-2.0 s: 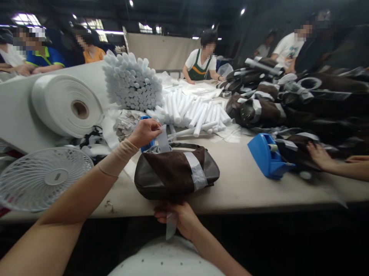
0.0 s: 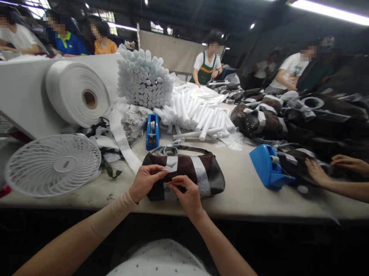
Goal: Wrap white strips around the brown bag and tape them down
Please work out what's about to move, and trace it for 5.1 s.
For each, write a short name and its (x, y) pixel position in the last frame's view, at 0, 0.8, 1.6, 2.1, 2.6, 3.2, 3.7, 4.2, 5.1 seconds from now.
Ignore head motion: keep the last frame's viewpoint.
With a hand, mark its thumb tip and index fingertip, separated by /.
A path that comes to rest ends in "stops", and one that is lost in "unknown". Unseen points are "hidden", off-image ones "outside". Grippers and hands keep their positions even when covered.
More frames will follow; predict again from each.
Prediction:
left hand: (169, 172)/(169, 171) (169, 188)/(177, 187) (165, 196)/(172, 194) (161, 200)/(177, 193) (160, 202)/(174, 195) (165, 204)/(174, 193) (164, 200)/(176, 189) (163, 197)/(176, 188) (162, 196)/(175, 186)
right hand: (170, 185)/(172, 180) (173, 179)/(176, 172) (170, 198)/(164, 189) (174, 190)/(172, 174) (171, 190)/(172, 172) (159, 178)/(169, 158) (204, 150)/(200, 148) (205, 156)/(204, 156) (184, 159)/(176, 155)

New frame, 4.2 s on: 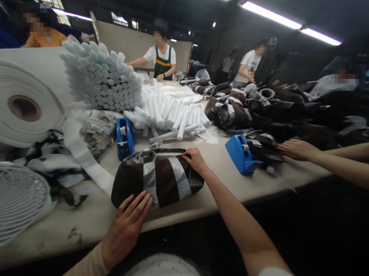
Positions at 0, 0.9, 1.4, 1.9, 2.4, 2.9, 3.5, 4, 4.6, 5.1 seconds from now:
white wrapping strip: (150, 182) (151, 181) (157, 180) (152, 165) (156, 181) (156, 183) (156, 184) (156, 185) (157, 185) (155, 177)
left hand: (142, 214)/(155, 200) (140, 213)/(155, 197) (152, 202)/(159, 189) (154, 201)/(159, 190) (152, 201)/(159, 188) (153, 202)/(160, 188) (153, 202)/(159, 189) (152, 202)/(159, 188) (150, 202)/(159, 189) (149, 203)/(160, 189)
right hand: (184, 156)/(183, 156) (162, 165)/(153, 161) (123, 173)/(122, 173) (105, 154)/(112, 156) (120, 141)/(121, 143) (122, 141)/(123, 146) (122, 144)/(123, 144) (120, 144)/(123, 147) (123, 150)/(123, 151) (137, 158)/(147, 165)

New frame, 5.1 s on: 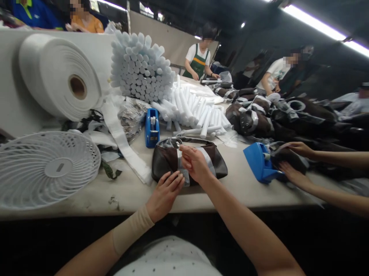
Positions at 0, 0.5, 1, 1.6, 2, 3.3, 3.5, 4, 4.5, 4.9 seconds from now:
brown handbag: (189, 163) (189, 163) (189, 163) (189, 163) (189, 163) (198, 171) (205, 171) (211, 172) (205, 181) (204, 181)
white wrapping strip: (183, 168) (184, 164) (185, 165) (193, 167) (190, 165) (199, 180) stops
left hand: (175, 190)/(186, 180) (173, 189)/(185, 176) (175, 189)/(186, 180) (177, 192)/(195, 189) (188, 184)/(188, 180) (173, 145)/(164, 142) (173, 145)/(166, 139) (180, 147)/(174, 131) (189, 149)/(184, 150) (189, 160)/(184, 162)
right hand: (179, 147)/(185, 155) (187, 183)/(188, 186) (188, 192)/(183, 195) (190, 208)/(186, 200) (208, 201)/(203, 199) (219, 150)/(218, 149) (231, 153)/(231, 148) (204, 157)/(200, 154) (201, 163)/(196, 160) (197, 161)/(194, 161)

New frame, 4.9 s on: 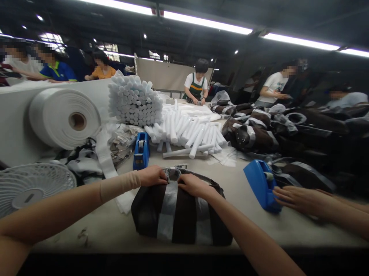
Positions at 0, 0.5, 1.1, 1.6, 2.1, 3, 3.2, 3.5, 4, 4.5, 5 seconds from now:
brown handbag: (182, 210) (181, 207) (180, 207) (181, 206) (180, 204) (168, 206) (169, 205) (175, 207) (175, 204) (179, 194) (177, 194)
right hand: (179, 185)/(177, 185) (179, 184)/(177, 181) (179, 185)/(177, 179) (178, 184)/(179, 177) (178, 183)/(178, 177) (210, 189)/(208, 188) (210, 189)/(208, 187) (214, 189)/(212, 187) (230, 196)/(228, 194) (219, 185)/(220, 183) (221, 186)/(219, 186)

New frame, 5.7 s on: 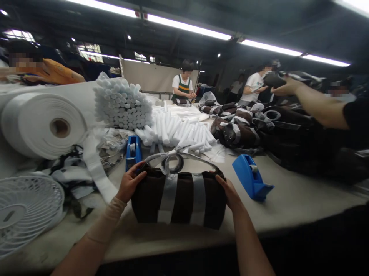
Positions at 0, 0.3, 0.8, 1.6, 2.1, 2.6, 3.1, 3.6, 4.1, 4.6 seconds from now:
brown handbag: (179, 198) (181, 202) (183, 205) (182, 200) (178, 195) (172, 194) stops
left hand: (147, 171)/(145, 163) (147, 182)/(149, 164) (150, 179)/(148, 170) (153, 177)/(150, 168) (151, 175)/(149, 167) (150, 167)/(150, 169) (157, 175)/(156, 173) (156, 174)/(157, 174) (155, 181)/(151, 165) (156, 207)/(151, 181)
right hand: (217, 176)/(211, 174) (216, 179)/(215, 173) (221, 179)/(220, 175) (165, 172)/(163, 176) (161, 170)/(162, 169) (178, 151)/(180, 151) (197, 171)/(196, 166) (193, 172)/(191, 170) (199, 178)/(199, 167) (199, 192)/(201, 175)

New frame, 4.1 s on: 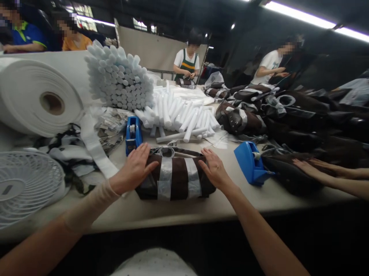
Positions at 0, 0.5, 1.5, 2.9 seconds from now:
white foam stick: hidden (191, 129) hidden (245, 202)
left hand: (155, 164)/(151, 148) (156, 188)/(151, 163) (134, 170)/(138, 166) (139, 168)/(140, 162)
right hand: (200, 162)/(200, 152) (199, 176)/(202, 160) unknown

